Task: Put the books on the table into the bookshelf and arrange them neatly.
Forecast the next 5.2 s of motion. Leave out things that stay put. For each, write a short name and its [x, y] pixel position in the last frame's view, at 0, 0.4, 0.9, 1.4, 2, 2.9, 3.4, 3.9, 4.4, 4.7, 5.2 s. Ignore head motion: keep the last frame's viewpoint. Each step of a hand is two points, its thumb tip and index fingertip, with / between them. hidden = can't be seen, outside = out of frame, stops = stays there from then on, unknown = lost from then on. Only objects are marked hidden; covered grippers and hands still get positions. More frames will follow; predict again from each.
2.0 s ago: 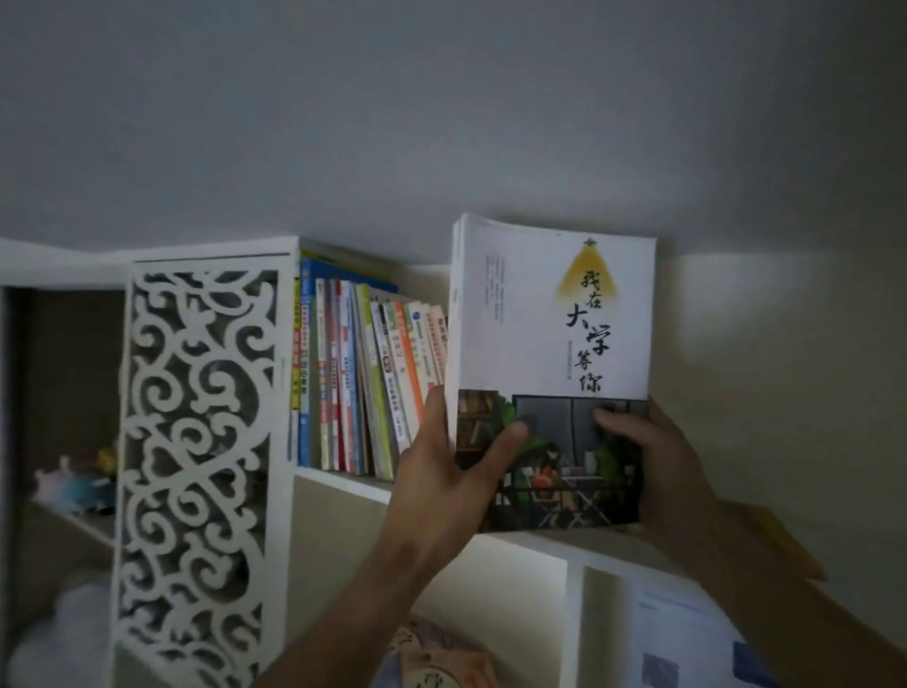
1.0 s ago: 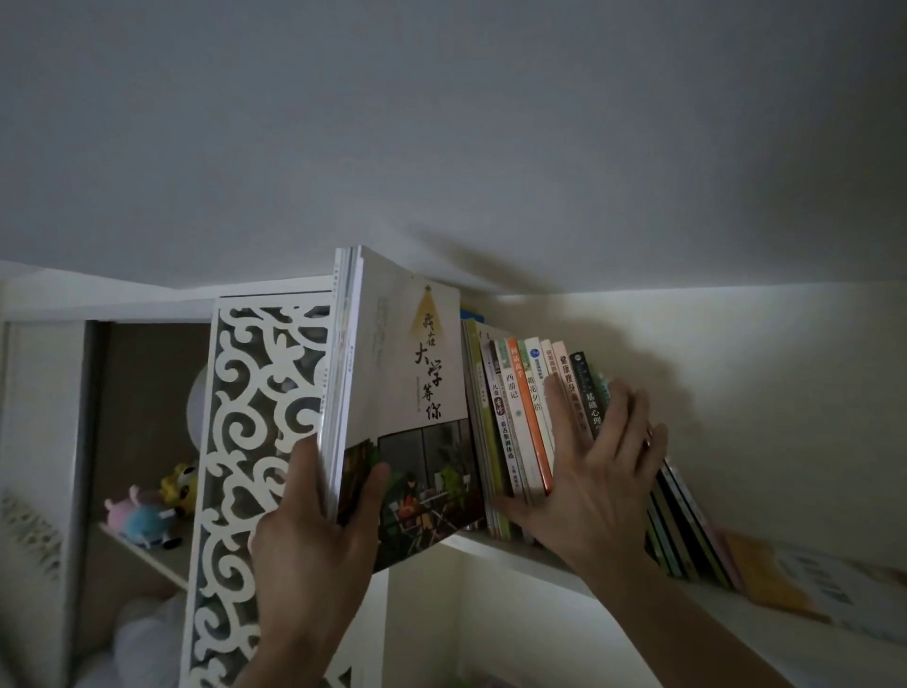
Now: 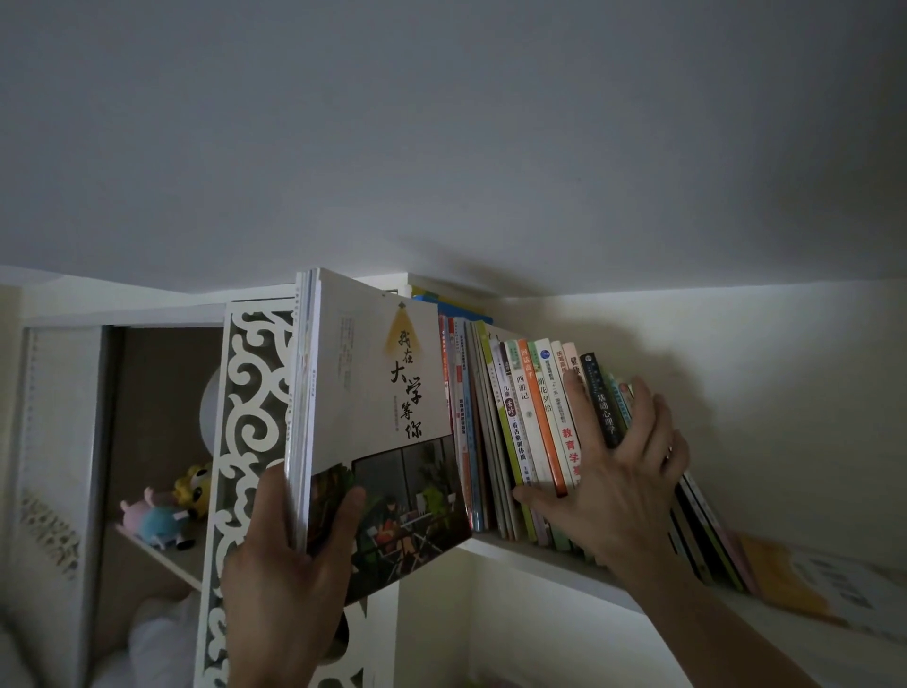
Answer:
white book with yellow lamp cover: [383, 433] [378, 435] [423, 443] [480, 424] [561, 420] [515, 418] [508, 424] [498, 397] [498, 397] [498, 397] [509, 436]
bundle of thin white magazines: [302, 414] [295, 415] [349, 419] [409, 407] [546, 406] [502, 411] [495, 417] [485, 395] stops
row of assorted books: [570, 433] [574, 433] [622, 426] [681, 433] [722, 419] [625, 442] [617, 466] [602, 457] [593, 454] [594, 443] [603, 431]
left hand: [365, 502]/[319, 490] [361, 517]/[306, 493] [408, 512]/[350, 516] [467, 487]/[424, 495] [561, 458]/[523, 433] [578, 528]/[520, 411] [528, 523]/[525, 415] [538, 497]/[531, 413] [524, 484]/[503, 412] [527, 451]/[514, 413] [525, 368]/[494, 339]
right hand: [514, 485]/[582, 382] [510, 475]/[595, 368] [539, 435]/[642, 346] [595, 430]/[706, 349] [621, 418]/[748, 347] [551, 462]/[660, 352] [645, 511]/[717, 440] [624, 497]/[703, 467] [540, 508]/[651, 409] [526, 467]/[635, 384] [520, 466]/[625, 370]

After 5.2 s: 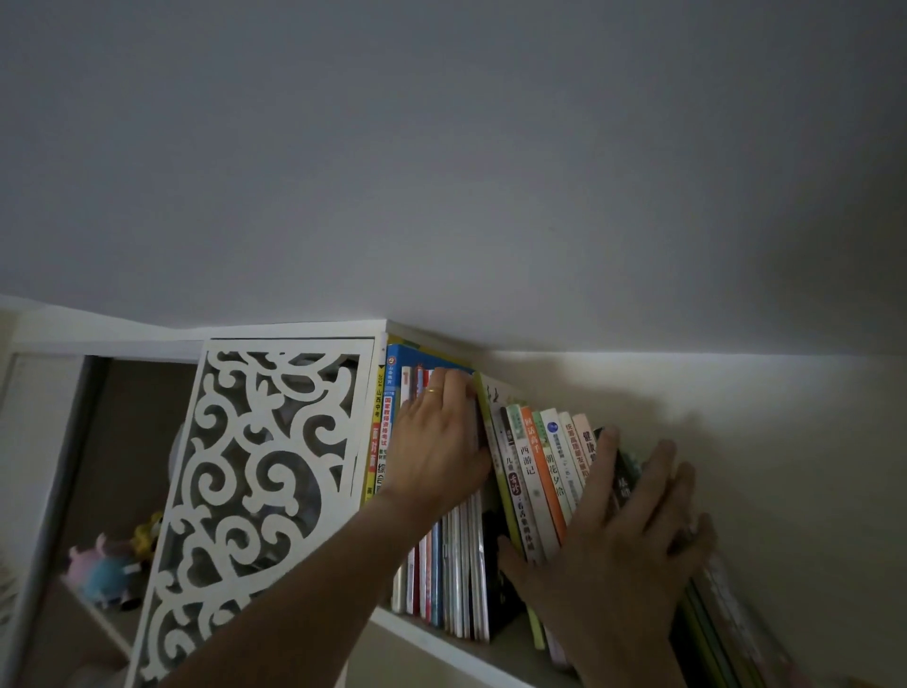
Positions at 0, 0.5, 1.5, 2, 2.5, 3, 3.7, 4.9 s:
white book with yellow lamp cover: [482, 511] [476, 523] [445, 536] [440, 538] [522, 509] [498, 487] [495, 494] [495, 494]
row of assorted books: [584, 518] [591, 527] [589, 540] [610, 537] [677, 519] [604, 540] [608, 548] [614, 556]
left hand: [504, 432]/[471, 397] [462, 434]/[448, 408] [439, 478]/[413, 460] [416, 482]/[389, 454] [530, 466]/[500, 432] [523, 553]/[500, 475] [538, 549]/[508, 470] outside/[610, 677]
right hand: [492, 549]/[614, 441] [505, 516]/[625, 434] [520, 499]/[622, 436] [526, 516]/[650, 429] [590, 502]/[729, 428] [516, 530]/[630, 448] [601, 653]/[750, 569] outside

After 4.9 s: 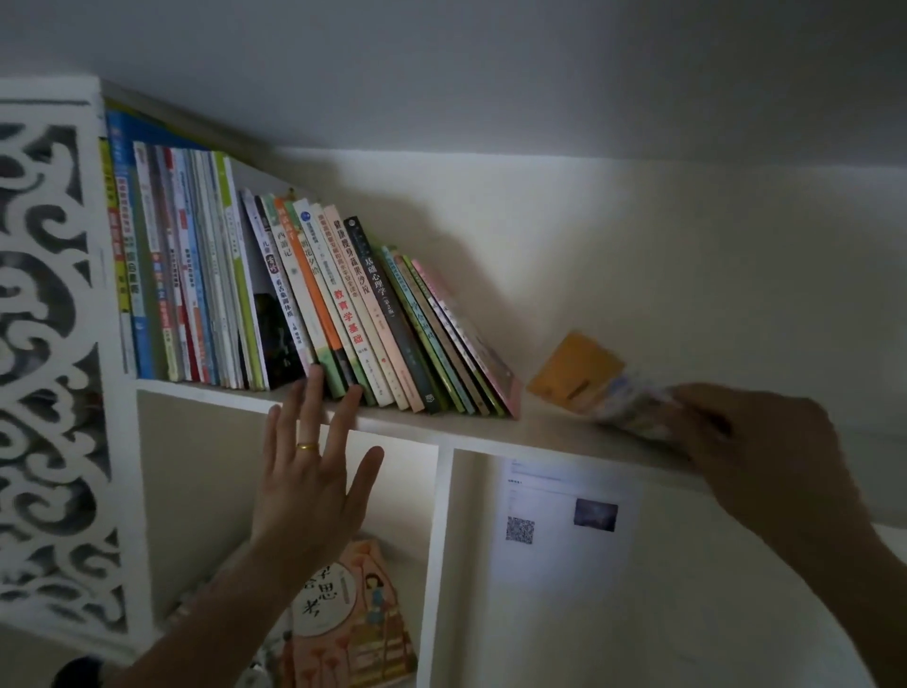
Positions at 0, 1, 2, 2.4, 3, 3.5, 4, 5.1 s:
row of assorted books: [354, 309] [332, 298] hidden hidden hidden hidden hidden hidden
thin orange and white book: [609, 390] [398, 313] hidden hidden hidden hidden hidden hidden
left hand: [373, 448]/[349, 389] [388, 461]/[349, 385] outside outside outside outside outside outside
right hand: [666, 398]/[663, 416] [401, 400]/[434, 334] outside outside outside outside outside outside

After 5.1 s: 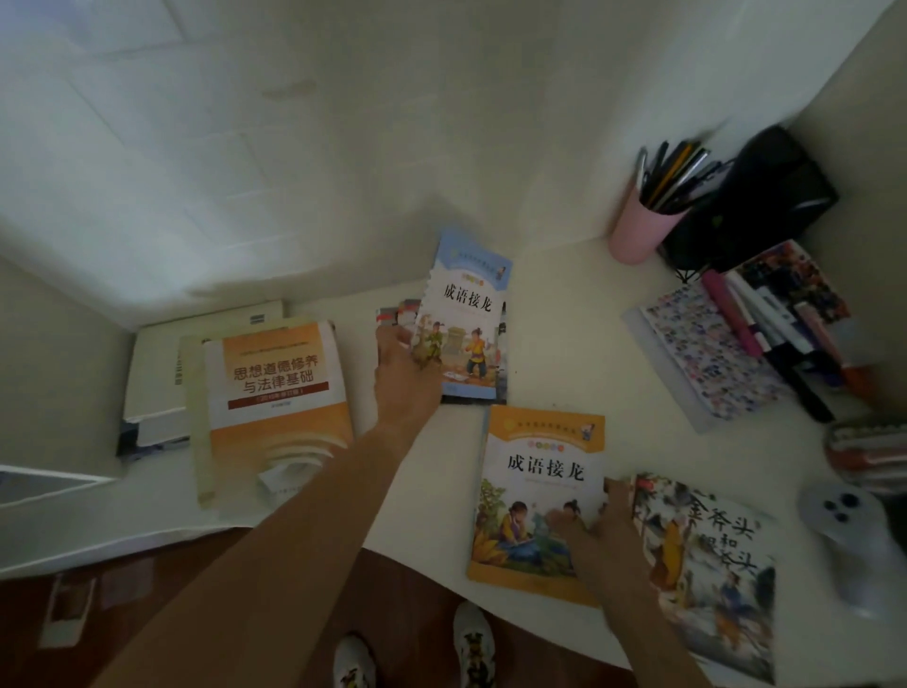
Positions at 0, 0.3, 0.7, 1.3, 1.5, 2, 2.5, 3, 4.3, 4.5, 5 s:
orange idiom book: [539, 502] [537, 508] [537, 522] [522, 479] [528, 478] hidden hidden hidden hidden hidden hidden
blue idiom book: [465, 312] [458, 369] [544, 505] [524, 510] [527, 508] [487, 509] stops
monkey picture book stack: [425, 348] [425, 348] [425, 348] [425, 348] [425, 348] [425, 348] [446, 337] [474, 318] [825, 647] outside [803, 583]
golden axe picture book stack: [706, 570] [706, 570] [706, 570] [706, 570] [706, 570] [706, 570] [706, 570] [706, 570] [729, 497] [773, 527] [716, 515]
left hand: [426, 368]/[410, 344] [446, 432]/[429, 388] [502, 550]/[490, 519] [486, 521]/[474, 478] [492, 517]/[472, 485] [464, 500]/[420, 470] [411, 351]/[384, 360] [449, 327]/[445, 321] [718, 584]/[702, 545] [726, 567]/[726, 525] [670, 545]/[659, 501]
right hand: [551, 506]/[591, 464] [569, 500]/[579, 482] [567, 503]/[573, 489] [548, 536]/[559, 509] [531, 520]/[545, 492] [511, 519]/[540, 501] [486, 365]/[505, 360] [496, 349]/[518, 342] [735, 604]/[768, 586] [760, 586]/[802, 555] [718, 562]/[747, 525]

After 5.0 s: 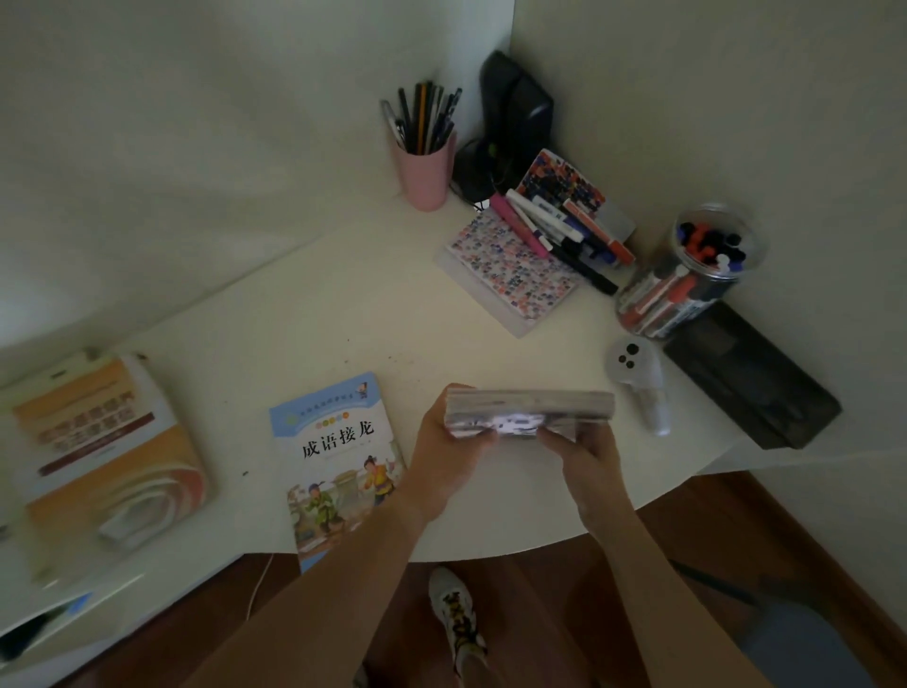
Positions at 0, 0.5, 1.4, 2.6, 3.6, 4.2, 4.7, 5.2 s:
blue idiom book: [337, 465] [337, 465] [207, 457] hidden hidden hidden hidden hidden
monkey picture book stack: [527, 418] [506, 433] [471, 461] hidden hidden hidden hidden hidden
left hand: [494, 437]/[481, 405] [464, 434]/[423, 403] [167, 466]/[158, 433] unknown
right hand: [537, 437]/[551, 397] [542, 433]/[578, 412] [258, 436]/[288, 389] unknown

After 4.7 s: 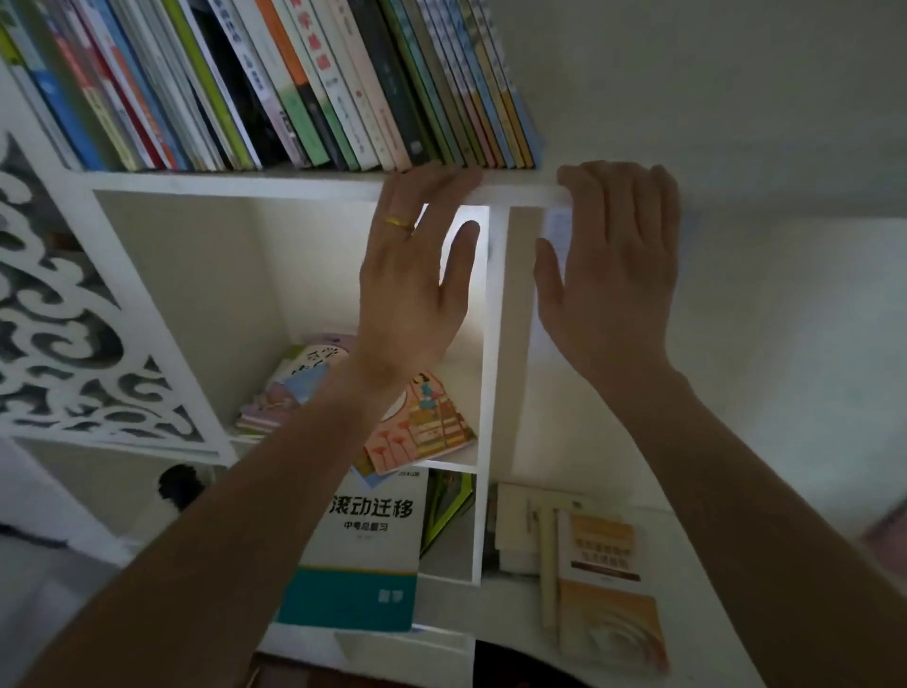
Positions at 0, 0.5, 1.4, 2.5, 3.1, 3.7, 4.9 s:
book stack with pink cover: [404, 418] [382, 398] [360, 384] [364, 339] [365, 348] [308, 304] [543, 6]
left hand: [460, 219]/[462, 180] [347, 433]/[333, 465] [302, 391]/[277, 405] [343, 370]/[316, 332] [365, 353]/[344, 338] [312, 296]/[281, 259] [555, 19]/[523, 37]
right hand: [556, 234]/[578, 179] [386, 413]/[412, 387] [371, 397]/[389, 392] [370, 364]/[375, 319] [365, 368]/[377, 321] [358, 307]/[364, 252] [561, 172]/[559, 34]

